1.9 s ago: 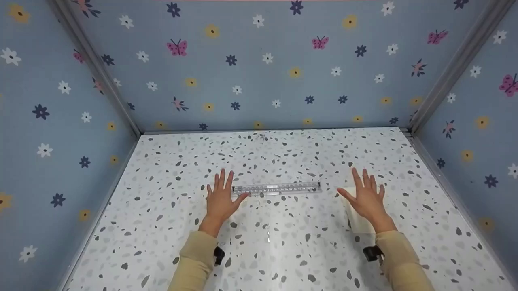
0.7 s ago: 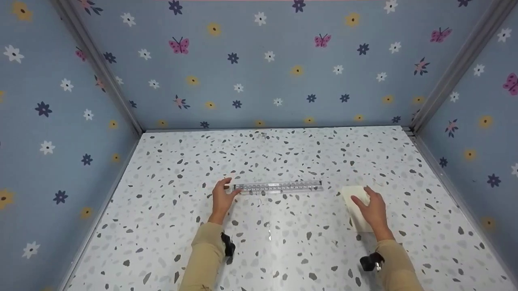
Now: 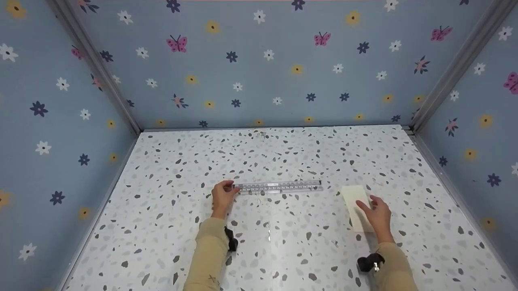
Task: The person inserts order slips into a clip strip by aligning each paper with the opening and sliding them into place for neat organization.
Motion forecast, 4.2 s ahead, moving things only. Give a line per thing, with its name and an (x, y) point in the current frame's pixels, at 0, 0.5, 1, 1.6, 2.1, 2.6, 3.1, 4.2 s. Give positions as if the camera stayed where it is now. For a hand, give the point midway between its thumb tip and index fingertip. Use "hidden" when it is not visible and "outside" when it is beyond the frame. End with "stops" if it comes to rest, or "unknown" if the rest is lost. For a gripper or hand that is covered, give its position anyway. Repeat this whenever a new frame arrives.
cream paper order slip: (357, 208) (358, 208) (358, 208) (358, 208) (359, 209) (359, 210) (358, 210) (337, 209)
right hand: (359, 194) (358, 199) (358, 202) (358, 201) (361, 201) (364, 201) (361, 199) (341, 198)

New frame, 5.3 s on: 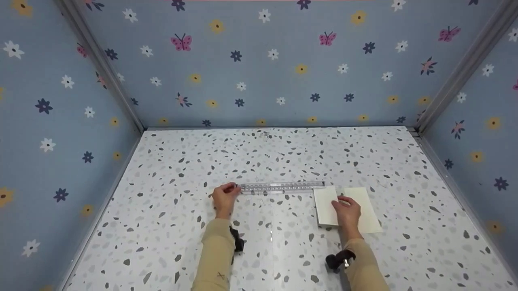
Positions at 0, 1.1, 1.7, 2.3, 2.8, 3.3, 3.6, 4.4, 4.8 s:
cream paper order slip: (327, 206) (321, 206) (318, 206) (315, 206) (312, 206) (308, 206) (305, 206) (300, 207) (297, 207)
right hand: (330, 195) (324, 194) (321, 195) (318, 196) (314, 197) (310, 197) (308, 198) (303, 198) (300, 199)

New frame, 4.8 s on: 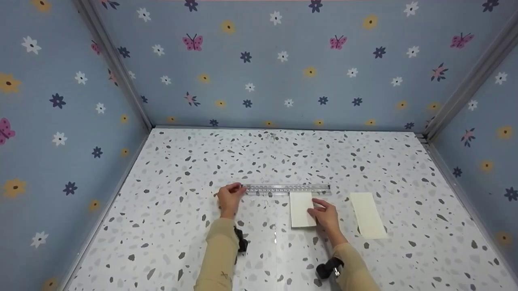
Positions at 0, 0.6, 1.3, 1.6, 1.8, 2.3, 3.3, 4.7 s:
cream paper order slip: (302, 209) (297, 209) (292, 209) (290, 209) (288, 209) (285, 210) (279, 209) (270, 209)
right hand: (305, 201) (300, 202) (295, 202) (291, 201) (291, 202) (288, 202) (282, 202) (273, 202)

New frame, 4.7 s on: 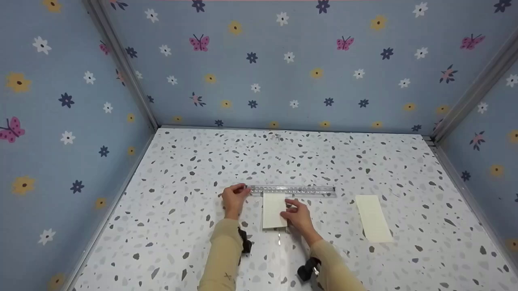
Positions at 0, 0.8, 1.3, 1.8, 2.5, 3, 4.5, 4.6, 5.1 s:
cream paper order slip: (274, 210) (271, 210) (268, 211) (264, 210) (261, 211) stops
right hand: (277, 203) (274, 203) (272, 203) (267, 203) (264, 203) (262, 203) (262, 203) (263, 203) (270, 206)

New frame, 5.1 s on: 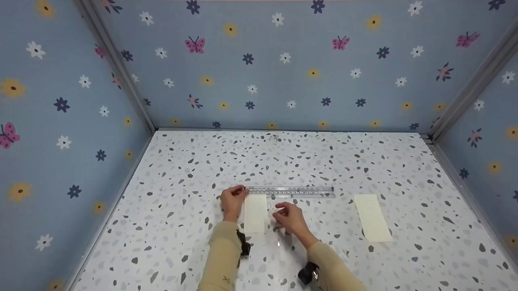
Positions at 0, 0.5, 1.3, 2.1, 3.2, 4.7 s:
right hand: (269, 207) (286, 207) (324, 204) (358, 205) (374, 213) (374, 216)

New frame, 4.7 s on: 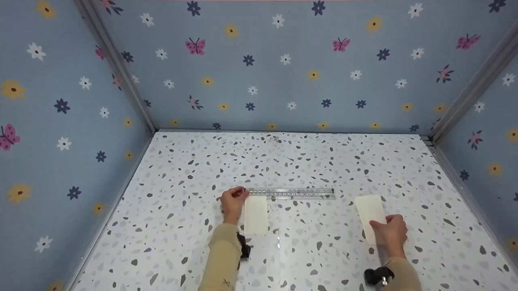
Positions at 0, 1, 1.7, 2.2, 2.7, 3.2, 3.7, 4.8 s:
cream paper order slip: (372, 219) (371, 216) (364, 215) (356, 217) (346, 215) (341, 214) (335, 213) (329, 213)
right hand: (374, 218) (375, 210) (367, 210) (358, 211) (349, 209) (343, 208) (337, 207) (331, 205)

